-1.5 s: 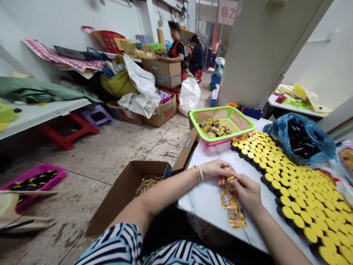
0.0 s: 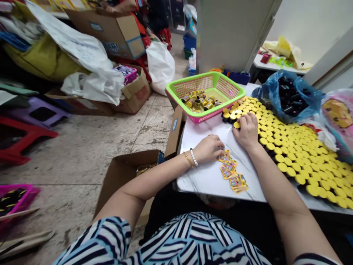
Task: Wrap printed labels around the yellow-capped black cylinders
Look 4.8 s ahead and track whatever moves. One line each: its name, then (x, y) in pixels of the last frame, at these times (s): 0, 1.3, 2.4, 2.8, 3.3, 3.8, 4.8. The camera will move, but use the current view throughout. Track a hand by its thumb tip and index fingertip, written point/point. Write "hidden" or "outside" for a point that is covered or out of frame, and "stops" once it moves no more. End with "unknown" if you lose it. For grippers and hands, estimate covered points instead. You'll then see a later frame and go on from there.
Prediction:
yellow-capped black cylinder: (237, 126) (232, 134) (232, 134) (232, 134) (232, 134) (232, 134) (227, 132)
yellow printed label sleeve: (223, 155) (217, 145) (215, 146) (223, 138) (221, 138) (220, 139) (216, 134)
left hand: (223, 153)/(224, 149) (219, 143)/(216, 137) (212, 137)/(215, 135) (220, 138)/(213, 134) (219, 138)/(220, 141) (219, 139)/(216, 140) (212, 132)/(213, 132)
right hand: (234, 127)/(237, 121) (219, 145)/(222, 146) (227, 135)/(228, 132) (223, 137)/(225, 144) (225, 136)/(226, 146) (219, 142)/(223, 152) (226, 135)/(228, 128)

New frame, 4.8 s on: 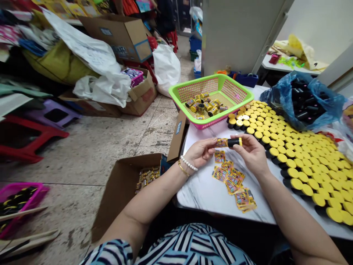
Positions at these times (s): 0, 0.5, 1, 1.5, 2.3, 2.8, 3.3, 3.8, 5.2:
yellow printed label sleeve: (222, 142) (221, 143) (222, 144) (224, 145) (229, 138) (229, 138) (228, 138) (228, 139) (231, 142)
left hand: (218, 141)/(218, 141) (218, 141)/(220, 140) (219, 141)/(222, 141) (218, 140)/(217, 136) (237, 144)/(234, 137) (237, 142)/(233, 137) (234, 142)/(232, 140) (236, 141)/(235, 139) (232, 131)/(228, 147)
right hand: (234, 146)/(235, 138) (241, 144)/(238, 136) (233, 147)/(235, 139) (229, 153)/(235, 142) (238, 146)/(238, 137) (235, 147)/(237, 137) (233, 146)/(236, 138) (236, 145)/(233, 134) (229, 149)/(231, 136)

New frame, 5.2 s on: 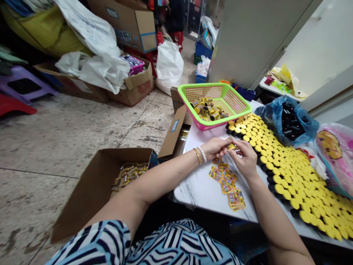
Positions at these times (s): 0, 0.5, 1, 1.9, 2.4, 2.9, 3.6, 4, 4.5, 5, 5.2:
yellow printed label sleeve: (217, 160) (217, 160) (219, 158) (232, 147) (230, 144) (232, 147) (230, 138) (227, 136) (228, 138) (230, 140) (234, 138)
yellow-capped black cylinder: hidden hidden hidden hidden hidden hidden hidden (245, 144) (238, 140) (238, 143) (240, 140)
left hand: (234, 137)/(228, 150) (224, 150)/(222, 147) (220, 157)/(218, 152) (228, 140)/(225, 140) (229, 144)/(227, 143) (234, 145)/(230, 146) (227, 136)/(224, 137) (227, 135)/(224, 135) (226, 137)/(226, 135) (228, 136)/(225, 138) (231, 138)/(228, 131)
right hand: (230, 152)/(233, 140) (243, 112)/(243, 111) (247, 141)/(243, 142) (231, 148)/(230, 150) (229, 147)/(229, 151) (234, 144)/(231, 147) (242, 142)/(244, 140) (245, 144)/(246, 141) (240, 141)/(241, 140) (236, 145)/(242, 141) (239, 146)/(246, 141)

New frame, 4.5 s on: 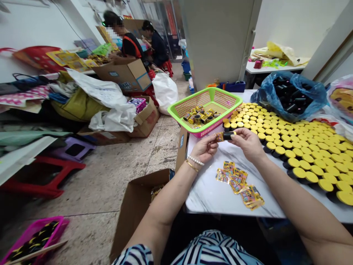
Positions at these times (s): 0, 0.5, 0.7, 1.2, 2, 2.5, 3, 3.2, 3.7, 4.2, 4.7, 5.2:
yellow printed label sleeve: (220, 137) (221, 138) (222, 135) (222, 140) (222, 145) (221, 146) hidden hidden hidden hidden hidden hidden
yellow-capped black cylinder: (229, 135) (230, 138) (230, 135) (223, 141) (223, 146) (222, 146) hidden hidden hidden hidden hidden hidden
yellow-capped black cylinder: hidden hidden hidden hidden hidden hidden (253, 133) (251, 133) (239, 141) hidden hidden hidden
yellow printed label sleeve: hidden hidden hidden hidden hidden hidden (229, 166) (229, 166) (228, 150) (227, 146) (228, 142) (227, 142)
left hand: (218, 136)/(218, 135) (219, 135)/(218, 137) (220, 136)/(217, 130) (222, 140)/(223, 136) (221, 137)/(225, 143) (223, 135)/(223, 145) unknown
right hand: (230, 135)/(233, 134) (228, 141)/(234, 135) (230, 141)/(237, 133) (226, 146)/(226, 137) (226, 146)/(225, 140) (225, 148)/(223, 142) (252, 134)/(254, 130) (251, 134)/(252, 130) (235, 140)/(238, 136) (225, 144)/(229, 132) (229, 137)/(231, 143) (228, 138)/(230, 143)

